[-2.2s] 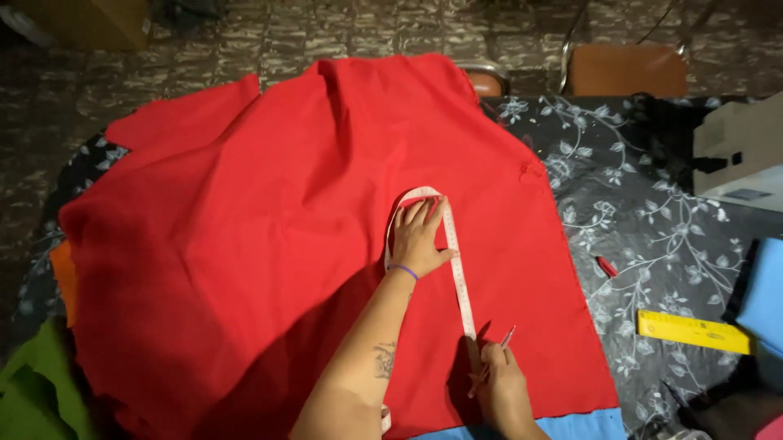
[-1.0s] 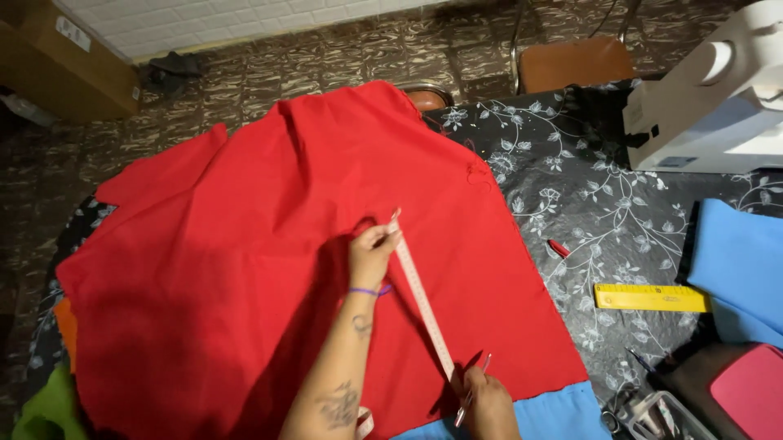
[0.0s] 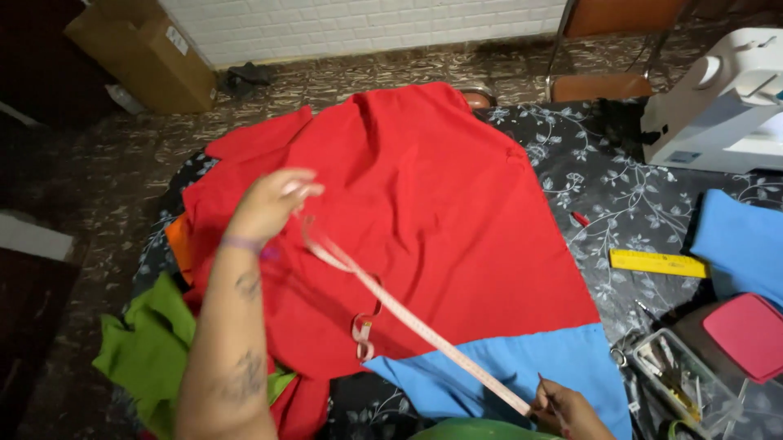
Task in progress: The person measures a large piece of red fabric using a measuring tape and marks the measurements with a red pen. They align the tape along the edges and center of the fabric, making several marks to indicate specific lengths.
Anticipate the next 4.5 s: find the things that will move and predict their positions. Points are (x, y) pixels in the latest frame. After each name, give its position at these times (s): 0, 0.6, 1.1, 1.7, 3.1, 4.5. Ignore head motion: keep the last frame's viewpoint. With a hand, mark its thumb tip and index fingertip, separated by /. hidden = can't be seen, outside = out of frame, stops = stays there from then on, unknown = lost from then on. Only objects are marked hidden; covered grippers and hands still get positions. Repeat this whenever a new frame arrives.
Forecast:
pale pink measuring tape: (379, 296) (401, 239) (396, 246) (398, 246) (363, 255) (358, 181)
red pen: (552, 403) (470, 358) (431, 319) (420, 345) (374, 196) (372, 197)
left hand: (305, 185)/(312, 171) (401, 323)/(398, 315) (416, 382)/(412, 371) (409, 386)/(411, 380) (409, 393)/(412, 380) (307, 423)/(296, 397)
right hand: (540, 382)/(540, 403) (467, 365)/(467, 355) (426, 324)/(427, 314) (418, 347)/(416, 338) (364, 197)/(370, 194) (375, 196)/(384, 196)

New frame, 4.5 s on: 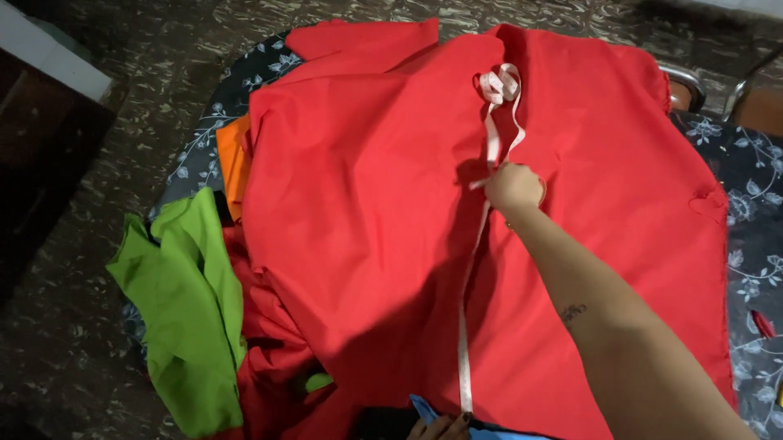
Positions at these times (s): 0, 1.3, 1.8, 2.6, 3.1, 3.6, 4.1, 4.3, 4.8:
pale pink measuring tape: (492, 165) (488, 198) (486, 200) (486, 196) (490, 190) stops
red pen: (487, 182) (492, 247) (479, 243) (477, 243) (485, 237) (525, 232) (535, 207) (527, 211) (525, 210)
right hand: (493, 184)/(502, 186) (484, 238)/(489, 226) (465, 245)/(467, 216) (464, 246)/(465, 217) (463, 252)/(476, 221) (522, 224)/(517, 215) (506, 202)/(508, 209) (500, 204)/(501, 209) (500, 202)/(500, 209)

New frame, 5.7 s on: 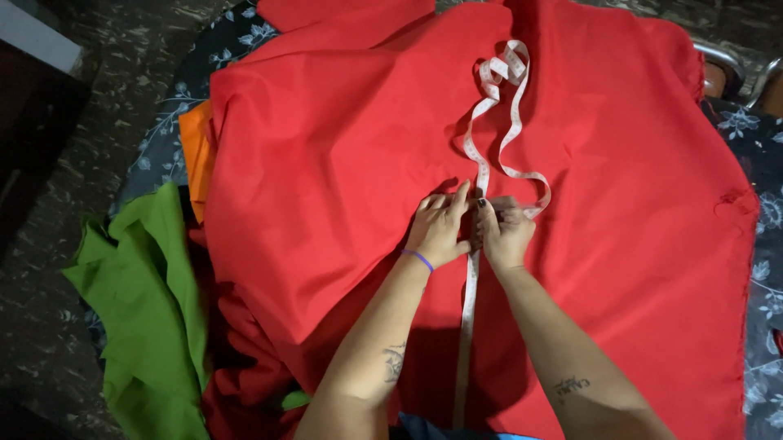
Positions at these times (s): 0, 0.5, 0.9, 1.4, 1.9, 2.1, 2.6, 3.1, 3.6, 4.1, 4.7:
large red fabric: (465, 214) (465, 214) (465, 214) (465, 214) (465, 214) (465, 214) (465, 222) (462, 225) (444, 218) (431, 204) (511, 217)
pale pink measuring tape: (483, 183) (483, 184) (482, 185) (482, 188) (569, 222) stops
red pen: (508, 209) (501, 210) (505, 209) (544, 210) (592, 407) (632, 439) (712, 423) outside (735, 263) (667, 149) outside
left hand: (466, 244)/(465, 183) (464, 244)/(465, 181) (464, 244)/(466, 181) (475, 247)/(468, 183) (477, 272)/(450, 213) (457, 371)/(442, 325) (386, 414)/(376, 402) (385, 407)/(381, 397) (400, 296)/(381, 305) (400, 144)/(378, 115) (539, 91)/(533, 86)
right hand: (484, 198)/(485, 206) (476, 202)/(479, 207) (479, 200)/(480, 206) (518, 201)/(516, 213) (603, 398)/(592, 381) (635, 417)/(640, 407) (737, 429)/(733, 422) outside (740, 256)/(750, 259) (676, 149)/(689, 142) outside

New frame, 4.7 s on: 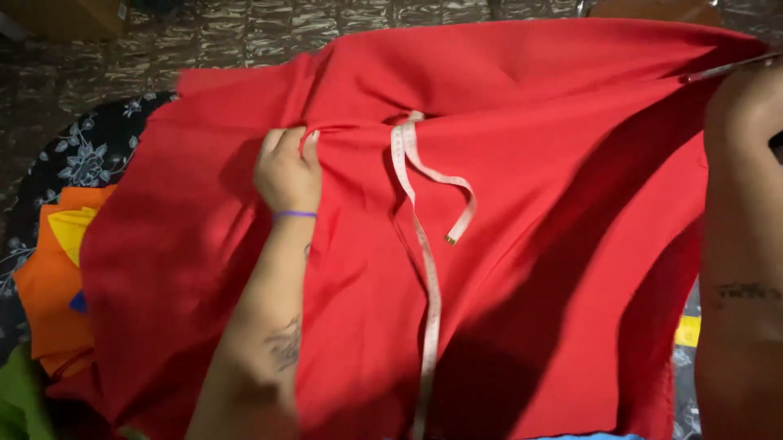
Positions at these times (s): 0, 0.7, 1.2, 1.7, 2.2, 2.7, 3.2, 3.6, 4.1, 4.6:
large red fabric: (398, 232) (395, 243) (399, 255) (400, 265) (408, 278) (404, 273) (408, 274) (406, 276) (402, 273) (395, 277)
red pen: (728, 68) (601, 397) (673, 420) outside outside outside (629, 427) outside (617, 399) (593, 409)
left hand: (310, 135)/(305, 131) (384, 369)/(361, 319) (311, 379)/(282, 355) (238, 434)/(226, 412) outside/(249, 420) outside (362, 437)/(356, 431) (363, 431)/(363, 400) outside/(352, 399) outside/(345, 395)
right hand: (776, 56)/(756, 53) (596, 386)/(622, 354) (650, 432)/(655, 405) outside outside outside/(600, 430) (614, 435)/(626, 394) outside/(612, 406) (599, 408)/(620, 362) (575, 406)/(592, 378)

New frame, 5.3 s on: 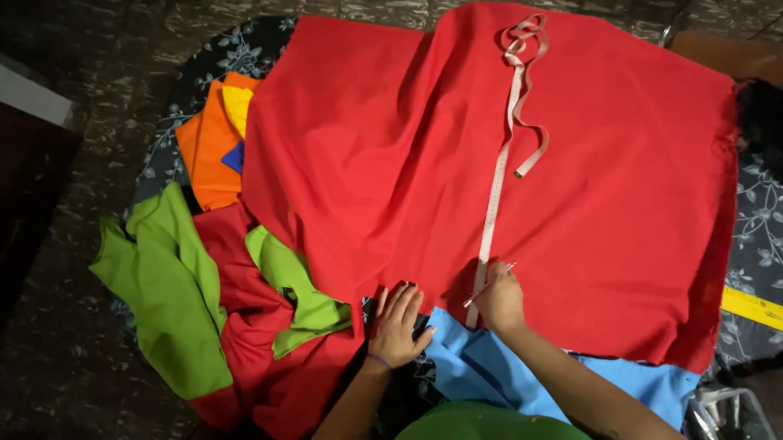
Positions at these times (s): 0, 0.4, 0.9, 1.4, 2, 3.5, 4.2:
red pen: (489, 285) (484, 262) (461, 269) (465, 268) (455, 281) (446, 291) (446, 270)
left hand: (434, 328)/(422, 293) (434, 336)/(437, 322) stops
right hand: (487, 286)/(490, 281) (464, 268)/(488, 261) (449, 270)/(463, 260) (449, 273)/(466, 266) (450, 282)/(458, 276) (444, 302)/(438, 309) (457, 279)/(437, 275)

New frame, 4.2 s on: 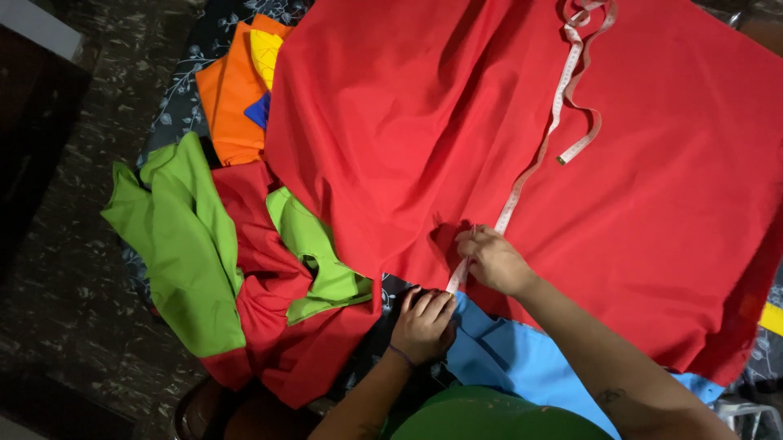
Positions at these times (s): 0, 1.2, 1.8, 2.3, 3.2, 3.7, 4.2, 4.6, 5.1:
red pen: (469, 251) (459, 272) (460, 271) (460, 269) (468, 288) (477, 298) (474, 309) (473, 309) (466, 284)
right hand: (479, 261)/(459, 255) (443, 280)/(446, 287) (442, 280)/(445, 287) (444, 278)/(445, 285) (463, 274)/(456, 267) (474, 294)/(476, 298) (464, 298)/(474, 295) (461, 297)/(473, 294) (448, 288)/(449, 283)

